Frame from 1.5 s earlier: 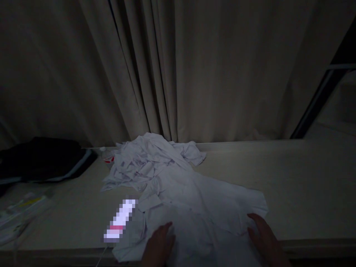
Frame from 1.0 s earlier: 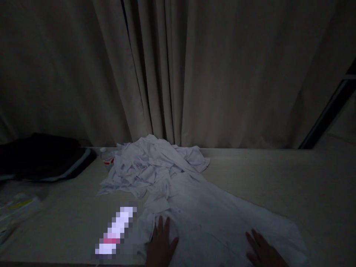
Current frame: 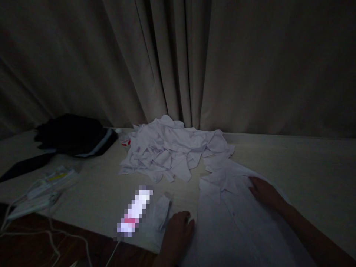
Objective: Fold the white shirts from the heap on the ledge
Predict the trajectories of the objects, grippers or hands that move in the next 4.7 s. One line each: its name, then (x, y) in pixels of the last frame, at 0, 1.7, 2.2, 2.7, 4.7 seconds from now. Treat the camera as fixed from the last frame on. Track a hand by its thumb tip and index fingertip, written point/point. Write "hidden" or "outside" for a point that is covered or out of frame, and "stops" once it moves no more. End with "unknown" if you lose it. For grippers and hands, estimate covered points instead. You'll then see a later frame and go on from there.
white long-sleeved collared shirt: (239, 226) (258, 264) (258, 266) (248, 256) outside
right hand: (251, 187)/(249, 178) (288, 211)/(289, 204) (283, 206)/(282, 199) (255, 189)/(256, 184) outside

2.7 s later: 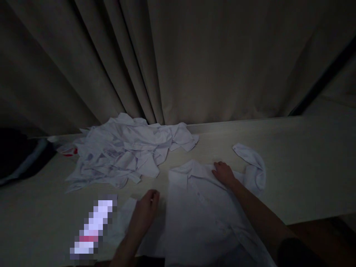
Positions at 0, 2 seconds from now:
white long-sleeved collared shirt: (211, 226) (218, 231)
left hand: (162, 198)/(161, 200) (93, 154)/(82, 161)
right hand: (214, 171)/(215, 167) (320, 135)/(337, 139)

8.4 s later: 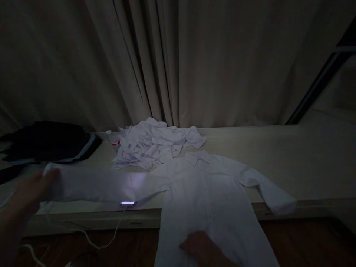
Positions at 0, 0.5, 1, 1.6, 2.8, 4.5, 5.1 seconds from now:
white long-sleeved collared shirt: (207, 211) (208, 212) (205, 202) (203, 184) (205, 180) (214, 179) (207, 173)
right hand: (187, 264)/(184, 248) (271, 245)/(267, 242) (271, 213)/(268, 211) (216, 162)/(220, 156) (326, 174)/(327, 180) unknown

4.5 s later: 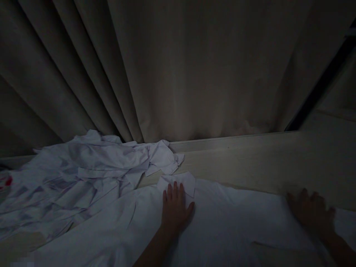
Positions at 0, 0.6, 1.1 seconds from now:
white long-sleeved collared shirt: (192, 241) (181, 226) (181, 227)
left hand: (190, 202)/(180, 185) (169, 189)/(166, 177) (170, 188)/(165, 177)

